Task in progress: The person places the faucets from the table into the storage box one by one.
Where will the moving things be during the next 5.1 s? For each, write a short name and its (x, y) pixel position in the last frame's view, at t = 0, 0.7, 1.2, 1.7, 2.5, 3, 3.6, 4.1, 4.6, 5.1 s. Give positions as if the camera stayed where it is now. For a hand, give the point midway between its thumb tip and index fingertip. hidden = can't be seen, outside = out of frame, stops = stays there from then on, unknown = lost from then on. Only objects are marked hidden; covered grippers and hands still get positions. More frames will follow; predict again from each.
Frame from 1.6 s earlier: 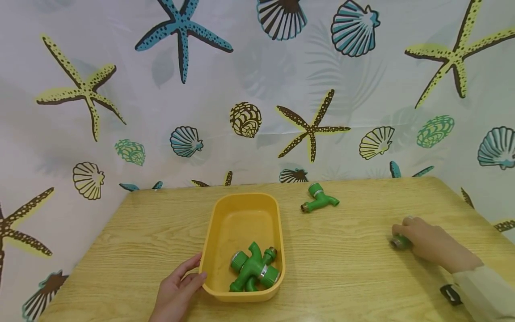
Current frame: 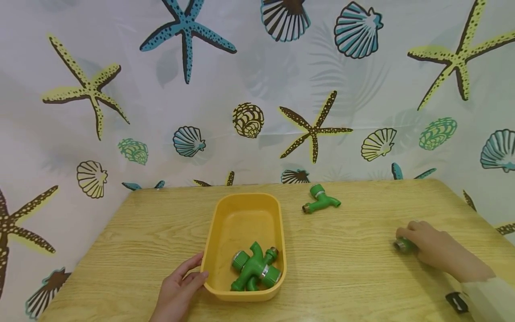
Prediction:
green faucet with silver nozzle: (409, 242) (419, 236) (426, 232) (433, 229) (436, 228) (431, 225) (429, 225) (425, 225) (420, 226) (420, 227)
right hand: (403, 238) (414, 234) (422, 230) (428, 228) (432, 226) (427, 225) (424, 225) (422, 224) (417, 226) (417, 226)

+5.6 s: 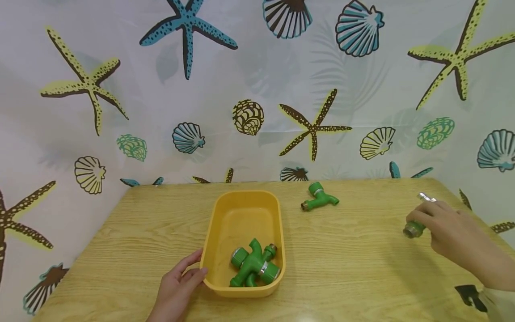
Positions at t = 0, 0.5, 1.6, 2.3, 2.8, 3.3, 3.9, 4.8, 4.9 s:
green faucet with silver nozzle: (418, 224) (418, 223) (394, 219) (394, 220) (393, 219) (385, 219) (366, 219) (339, 222) (336, 223)
right hand: (416, 223) (416, 223) (391, 218) (392, 219) (392, 220) (383, 219) (363, 219) (336, 224) (335, 224)

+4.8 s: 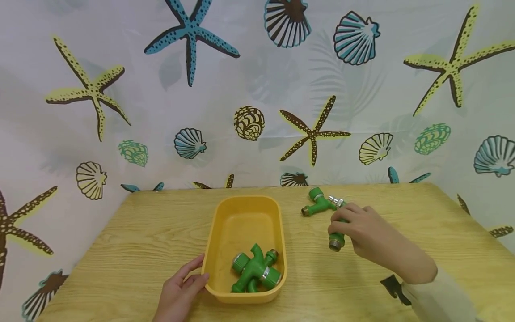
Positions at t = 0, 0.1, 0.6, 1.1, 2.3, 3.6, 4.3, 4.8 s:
green faucet with silver nozzle: (340, 226) (337, 227) (327, 225) (310, 222) (272, 225) (251, 229) (249, 238) (252, 236)
right hand: (337, 228) (336, 228) (326, 226) (310, 224) (273, 227) (254, 229) (251, 240) (249, 231)

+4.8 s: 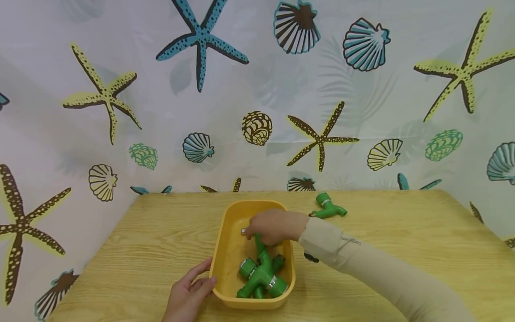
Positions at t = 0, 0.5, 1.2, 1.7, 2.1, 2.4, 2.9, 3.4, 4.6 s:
right hand: (256, 235) (248, 233) (254, 232) (265, 223) (278, 218) (291, 215) (304, 208) (313, 202) (310, 196)

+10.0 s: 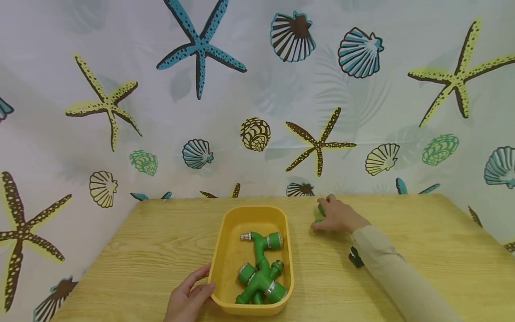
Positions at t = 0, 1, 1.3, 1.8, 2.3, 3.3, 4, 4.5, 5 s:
green plastic faucet: (323, 211) (332, 201) (337, 199) (344, 195) (347, 201) (347, 224) (345, 229) (339, 235) (336, 239)
right hand: (313, 210) (320, 196) (323, 193) (329, 188) (329, 194) (326, 217) (323, 225) (318, 230) (315, 234)

